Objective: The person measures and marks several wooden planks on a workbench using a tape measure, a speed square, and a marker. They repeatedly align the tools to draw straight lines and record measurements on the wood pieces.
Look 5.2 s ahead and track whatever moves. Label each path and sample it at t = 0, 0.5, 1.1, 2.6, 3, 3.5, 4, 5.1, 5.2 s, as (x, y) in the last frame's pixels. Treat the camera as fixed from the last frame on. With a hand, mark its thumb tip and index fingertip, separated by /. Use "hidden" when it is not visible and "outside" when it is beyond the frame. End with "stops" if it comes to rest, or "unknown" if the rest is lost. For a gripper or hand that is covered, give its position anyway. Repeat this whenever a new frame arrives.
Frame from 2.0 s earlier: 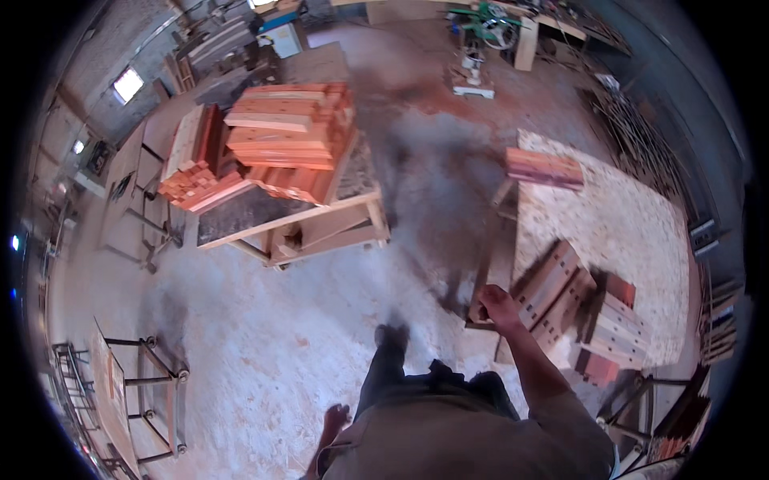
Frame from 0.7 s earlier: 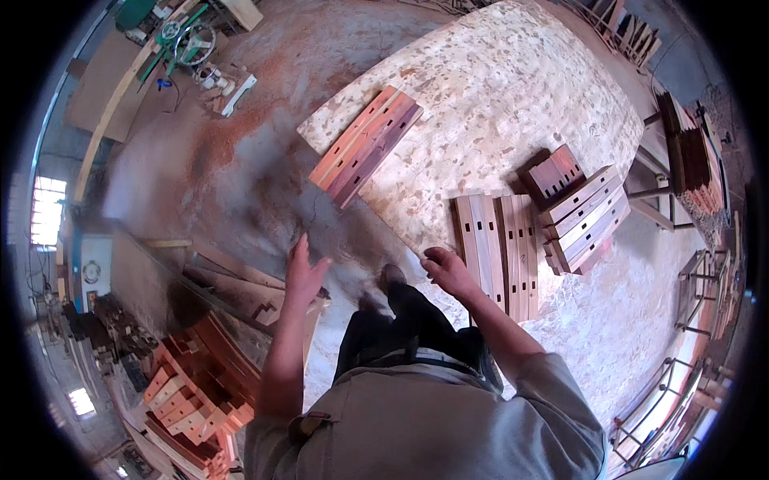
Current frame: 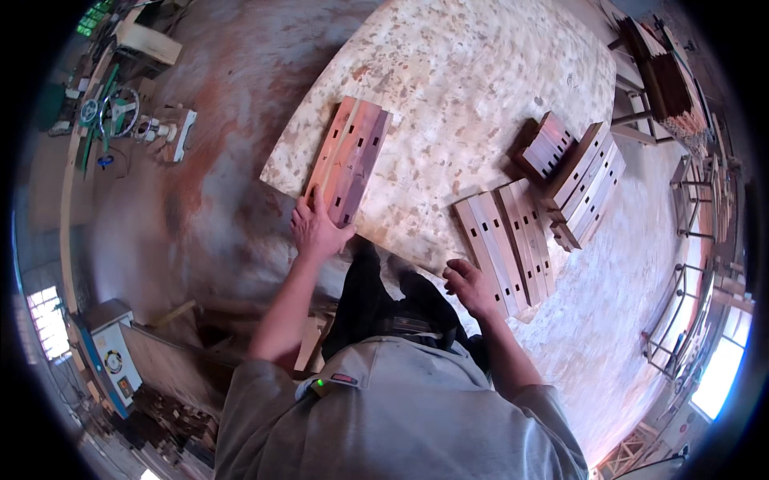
orange mortised wooden plank: (328, 149) (360, 125) (350, 129) (353, 135) (351, 138) (342, 136) (362, 149) (408, 154) (407, 159)
set of three reddish-purple mortised planks: (357, 164) (386, 138) stops
left hand: (351, 229)/(313, 185) (375, 192)/(336, 160) (331, 189)/(327, 175) (333, 178)/(343, 178) (333, 183)/(341, 181) (331, 195)/(338, 186) (318, 211)/(320, 191) (350, 203)/(353, 184) (346, 203)/(349, 182)
right hand: (446, 269)/(445, 265) (384, 228)/(396, 214) (420, 257)/(425, 250) (427, 255)/(427, 252) (427, 256)/(426, 253) (419, 250)/(423, 244) (415, 246)/(419, 240) (409, 209)/(420, 199) (412, 211)/(422, 201)

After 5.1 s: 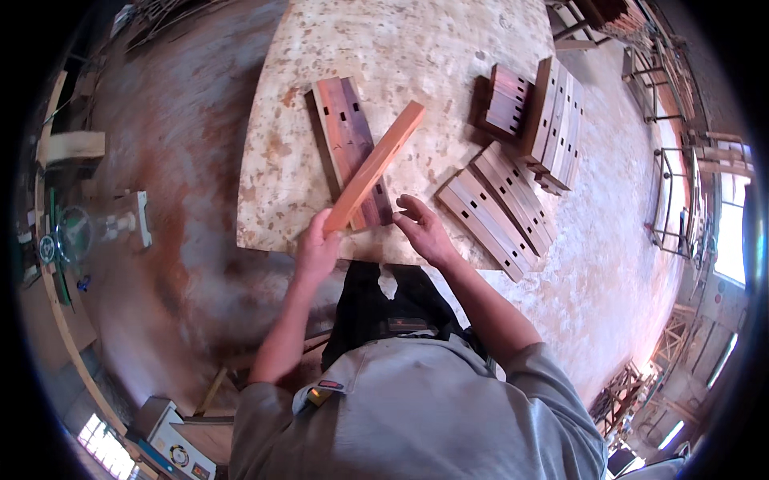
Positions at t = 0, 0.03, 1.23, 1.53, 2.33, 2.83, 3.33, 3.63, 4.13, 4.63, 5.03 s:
orange mortised wooden plank: (375, 164) (376, 170) (427, 210) (427, 210) hidden hidden hidden hidden hidden hidden hidden
left hand: (336, 231)/(331, 211) (331, 233)/(326, 211) (392, 257)/(384, 235) (557, 285)/(565, 259) (543, 224)/(536, 215) (564, 199)/(554, 198) (612, 172)/(605, 174) (612, 146)/(606, 148) (613, 81)/(611, 82) (640, 77)/(635, 75) (652, 52)/(647, 50)
right hand: (396, 217)/(402, 199) (400, 217)/(404, 201) (513, 284)/(505, 292) (579, 281)/(563, 272) (607, 267)/(602, 271) (603, 274)/(600, 276) (660, 170)/(657, 170) (656, 154)/(653, 155) (658, 95)/(655, 96) (634, 32)/(632, 32) (633, 29)/(630, 29)

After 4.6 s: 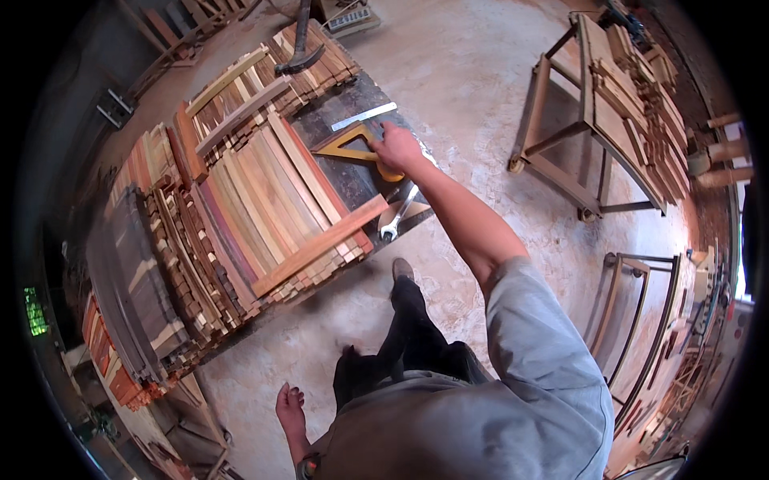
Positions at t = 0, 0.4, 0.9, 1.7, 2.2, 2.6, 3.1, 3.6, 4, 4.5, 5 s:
yellow speed square: (350, 144) (371, 123) (353, 225) (328, 318) (333, 292) (312, 334) (313, 361) (310, 395) (284, 450) outside outside
short steel ruler: (364, 115) (364, 115) (364, 115) (376, 128) (334, 283) (319, 330) (320, 355) (318, 392) (309, 445) (285, 479) outside
yellow tape measure: (390, 170) (390, 170) (390, 170) (390, 170) (390, 170) (390, 170) (389, 161) (402, 149) (430, 269) (249, 425) (226, 475)
black marker pen: (395, 197) (395, 197) (395, 197) (395, 197) (395, 197) (390, 197) (400, 138) (398, 144) (312, 274) (239, 406) (219, 466)
left hand: (292, 392)/(290, 384) (301, 325)/(293, 313) (328, 250)/(315, 232) (320, 324)/(318, 315) (314, 282)/(333, 272) (304, 328)/(314, 318) (299, 357)/(312, 345) (301, 394)/(311, 382) (290, 446)/(291, 437) outside/(273, 476) outside
right hand: (372, 142)/(383, 131) (381, 120)/(381, 122) (359, 156)/(352, 159) (374, 131)/(374, 133) (398, 204)/(400, 205) (398, 205)/(397, 199) (400, 155)/(405, 147) (405, 161)/(405, 131) (439, 231)/(422, 241) (237, 411)/(250, 411) (222, 472)/(228, 468)

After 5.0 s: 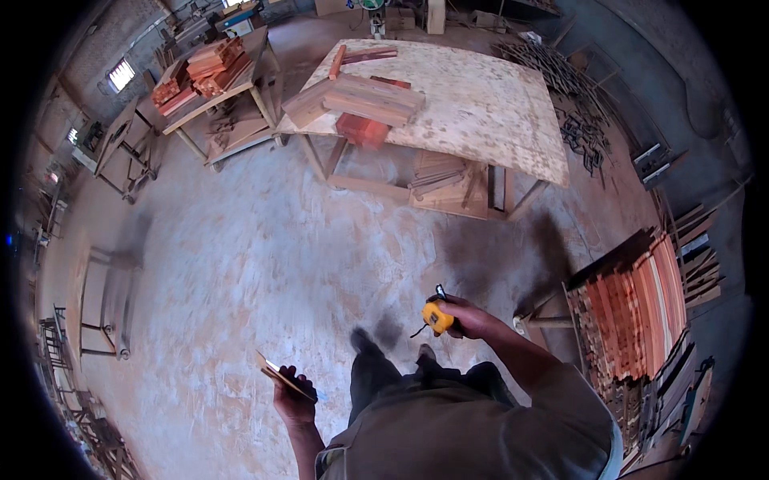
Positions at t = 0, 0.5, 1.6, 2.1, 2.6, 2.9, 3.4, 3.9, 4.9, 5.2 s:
yellow speed square: (285, 380) (258, 235) (301, 103) (305, 103) (296, 107) (303, 113) (319, 115) (313, 100) (314, 91) (314, 91)
short steel ruler: (280, 373) (258, 260) (286, 124) (284, 120) (280, 120) hidden hidden hidden hidden hidden
yellow tape measure: (437, 316) (369, 236) (322, 112) (299, 118) (287, 109) (260, 106) (264, 109) (280, 82) (323, 51) (334, 46)
black marker pen: (441, 294) (394, 231) (346, 135) (320, 141) (305, 131) (272, 127) (274, 131) (283, 104) (321, 89) (334, 100)
left hand: (273, 376)/(282, 367) (250, 240)/(257, 231) (292, 109)/(297, 110) (295, 107)/(299, 109) (290, 107)/(297, 107) (301, 107)/(311, 108) (321, 109)/(333, 105) (312, 102)/(328, 97) (321, 63)/(326, 65) (336, 59)/(337, 60)
right hand: (438, 303)/(427, 303) (386, 230)/(381, 237) (337, 129)/(343, 145) (310, 136)/(318, 152) (296, 125)/(307, 140) (264, 123)/(273, 134) (266, 126)/(280, 138) (280, 98)/(292, 114) (314, 87)/(315, 88) (328, 97)/(328, 102)

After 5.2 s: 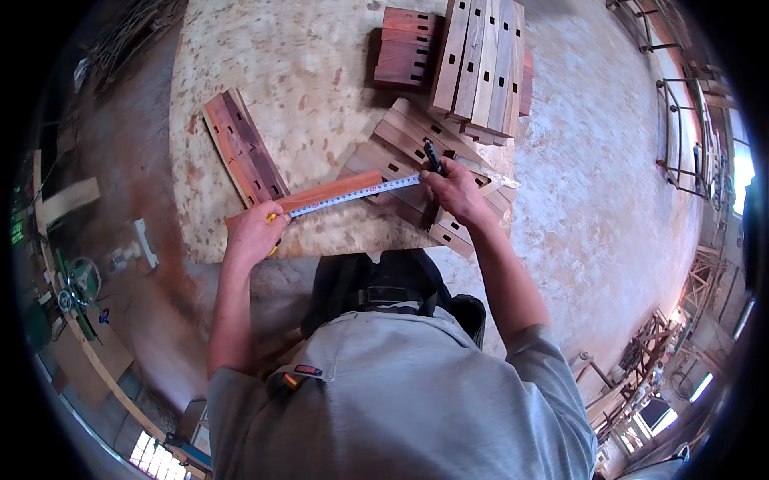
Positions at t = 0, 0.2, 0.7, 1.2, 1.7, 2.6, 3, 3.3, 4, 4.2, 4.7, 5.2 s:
yellow tape measure: (272, 228) (274, 227) (287, 213) stops
black marker pen: (433, 157) (429, 157) (434, 156) (466, 146) (429, 160) (424, 160) (424, 159) (421, 161) (413, 166) stops
right hand: (423, 175)/(425, 175) (419, 172)/(422, 172) (429, 171)/(433, 167) (445, 148)/(434, 155) (400, 150)/(397, 153) (390, 158)/(392, 163) (389, 160)/(391, 165) (386, 164)/(391, 168) (378, 172)/(383, 176) stops

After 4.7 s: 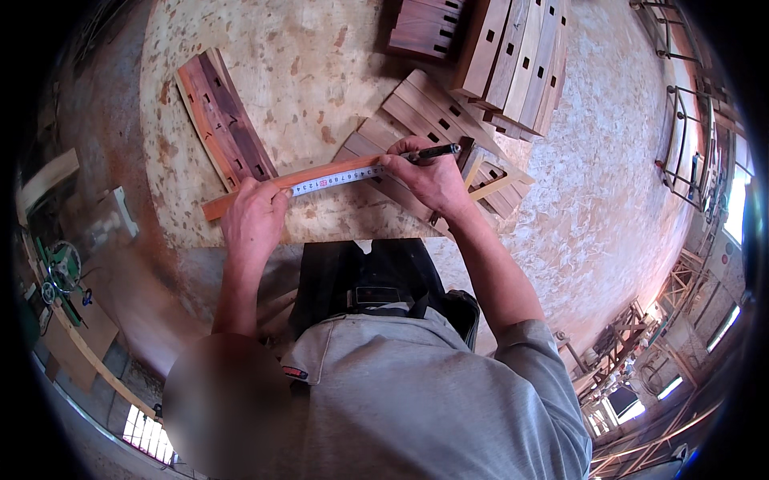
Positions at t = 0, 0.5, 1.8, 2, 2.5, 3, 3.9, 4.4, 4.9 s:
orange mortised wooden plank: (292, 179) (292, 179) (289, 183) (289, 183) (289, 183) (285, 187) (263, 193) stops
yellow tape measure: (278, 197) (277, 196) (277, 252) (257, 280) (205, 258) (203, 247) stops
black marker pen: (423, 154) (421, 154) (458, 190) (443, 215) (298, 208) (266, 212) (255, 193) stops
left hand: (286, 192)/(277, 197) (285, 192)/(276, 196) (281, 231)/(277, 232) (264, 247)/(261, 247) (215, 230)/(213, 231) (211, 218)/(212, 221) (212, 214)/(220, 208) stops
right hand: (384, 160)/(390, 161) (383, 163)/(390, 163) (424, 170)/(423, 156) (412, 194)/(406, 179) (299, 208)/(276, 188) (271, 203)/(250, 184) (223, 198)/(232, 189) (225, 197)/(234, 199) (226, 200)/(234, 202)

